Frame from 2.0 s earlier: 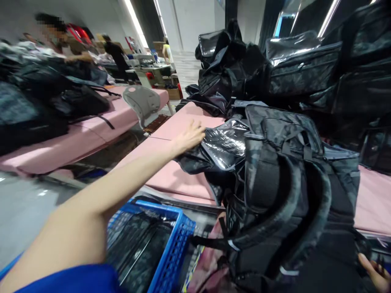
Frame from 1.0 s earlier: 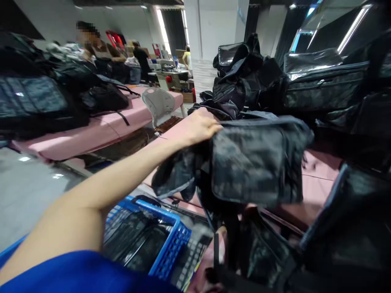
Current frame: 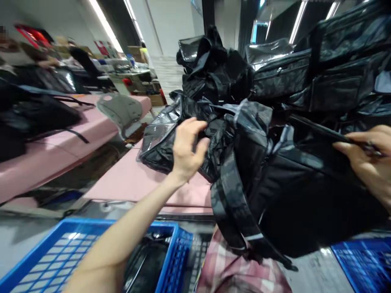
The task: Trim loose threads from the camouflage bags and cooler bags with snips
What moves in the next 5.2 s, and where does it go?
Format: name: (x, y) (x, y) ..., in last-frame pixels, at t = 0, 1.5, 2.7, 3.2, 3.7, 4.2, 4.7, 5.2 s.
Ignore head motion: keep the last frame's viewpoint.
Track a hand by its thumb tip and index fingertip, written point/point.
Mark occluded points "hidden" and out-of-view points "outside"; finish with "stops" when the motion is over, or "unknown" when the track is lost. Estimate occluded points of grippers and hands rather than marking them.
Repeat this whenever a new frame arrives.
black thread snips: hidden (331, 204) (312, 199) (308, 197) (307, 197) (311, 197) (309, 201) (274, 138)
left hand: (205, 140)/(204, 125) (301, 174)/(286, 177) (301, 177)/(289, 178) (301, 177)/(288, 178) (300, 177)/(289, 176) (300, 178)/(290, 177) (302, 185)/(293, 176) (246, 154)/(243, 150)

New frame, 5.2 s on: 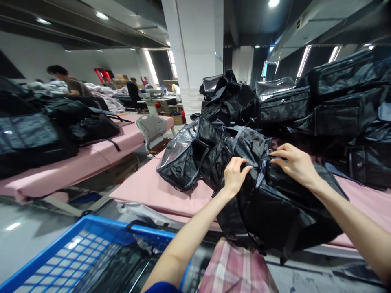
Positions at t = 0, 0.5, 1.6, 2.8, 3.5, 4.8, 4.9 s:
camouflage cooler backpack with shoulder straps: (278, 195) (275, 195) (279, 198) (312, 231) (318, 235) (223, 233) (217, 242)
black thread snips: (271, 155) (253, 158) (255, 160) outside outside outside outside
left hand: (249, 167)/(246, 164) (245, 162)/(247, 165) (247, 163)/(247, 167) (288, 180)/(289, 176) (308, 205)/(307, 205) (239, 215)/(230, 185) (225, 222)/(220, 190)
right hand: (273, 159)/(272, 156) (257, 159)/(255, 157) (258, 160)/(258, 161) outside/(388, 239) outside (249, 286)/(251, 270) outside/(241, 280)

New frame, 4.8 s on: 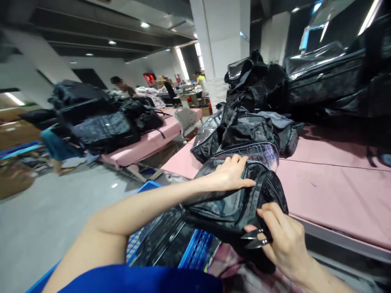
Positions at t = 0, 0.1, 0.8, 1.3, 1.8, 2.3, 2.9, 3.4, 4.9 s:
camouflage cooler backpack with shoulder straps: (238, 191) (233, 196) (230, 208) (235, 210) (232, 211) (230, 213) (229, 214) (227, 202) (269, 212)
black thread snips: (255, 238) (248, 245) (248, 207) (250, 210) (248, 209) (241, 219) (238, 219) (281, 213) hidden
left hand: (254, 182)/(248, 160) (241, 185)/(239, 163) (223, 197)/(221, 169) (231, 197)/(230, 168) (228, 194)/(227, 167) (226, 191)/(225, 165) (226, 191)/(225, 165) (194, 185)/(194, 174) (279, 220)/(266, 210)
right hand: (255, 224)/(258, 217) (247, 231)/(250, 221) (256, 212)/(255, 202) (259, 215)/(256, 207) (258, 214)/(255, 209) (250, 220)/(249, 217) (248, 223)/(246, 216) (275, 211)/(276, 211) unknown

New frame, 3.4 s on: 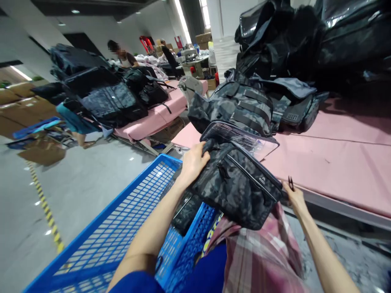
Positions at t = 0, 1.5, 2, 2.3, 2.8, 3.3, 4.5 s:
camouflage cooler backpack with shoulder straps: (238, 171) (283, 180) (294, 176) (297, 164) (283, 158) (285, 161) (288, 189)
black thread snips: (291, 184) hidden hidden (361, 139) outside (329, 201) (369, 237)
left hand: (207, 153)/(206, 143) (293, 187)/(280, 179) (249, 154)/(249, 156) (249, 157)/(247, 153) (247, 147)/(246, 149) (246, 145)/(244, 148) (235, 180)/(238, 166)

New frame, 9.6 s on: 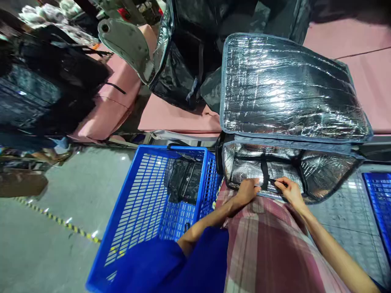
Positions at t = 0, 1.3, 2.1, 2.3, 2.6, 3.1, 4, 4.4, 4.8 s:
camouflage cooler backpack with shoulder straps: (287, 146) (284, 144) (279, 148) (277, 150) (273, 151) (272, 147) (262, 148) (260, 146) (259, 146)
black thread snips: (278, 183) (230, 178) (226, 174) (226, 176) (224, 175) (235, 171) (204, 153) (211, 161) (210, 160)
left hand: (261, 186)/(260, 183) (222, 177)/(225, 175) (221, 178)/(222, 179) (221, 179)/(224, 179) (222, 178)/(224, 179) (227, 181)/(222, 172) (201, 169)/(200, 165) (205, 171)/(206, 166) (205, 171)/(207, 165)
right hand: (276, 183)/(275, 183) (229, 178)/(227, 178) (230, 176)/(231, 173) (230, 177)/(234, 176) (229, 176)/(233, 180) (230, 175)/(232, 169) (205, 155)/(206, 152) (212, 162)/(213, 159) (212, 163)/(212, 159)

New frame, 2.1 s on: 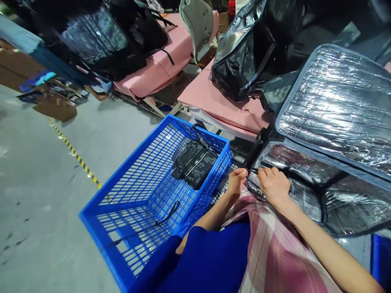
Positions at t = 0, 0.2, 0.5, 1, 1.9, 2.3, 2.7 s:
camouflage cooler backpack with shoulder straps: (327, 167) (327, 167) (326, 166) (322, 163) (308, 159) (306, 157) (304, 157)
black thread snips: (255, 171) (254, 173) (253, 171) (266, 171) (242, 143) (245, 152) (245, 152)
left hand: (249, 172)/(247, 174) (249, 173)/(249, 174) (250, 173)/(249, 174) (251, 178)/(248, 168) (236, 156)/(234, 152) (238, 160)/(238, 156) (237, 159)/(238, 155)
right hand: (259, 174)/(259, 171) (260, 175)/(262, 176) (259, 174)/(260, 178) (260, 173)/(262, 169) (242, 145)/(243, 143) (247, 154)/(248, 152) (247, 155)/(247, 151)

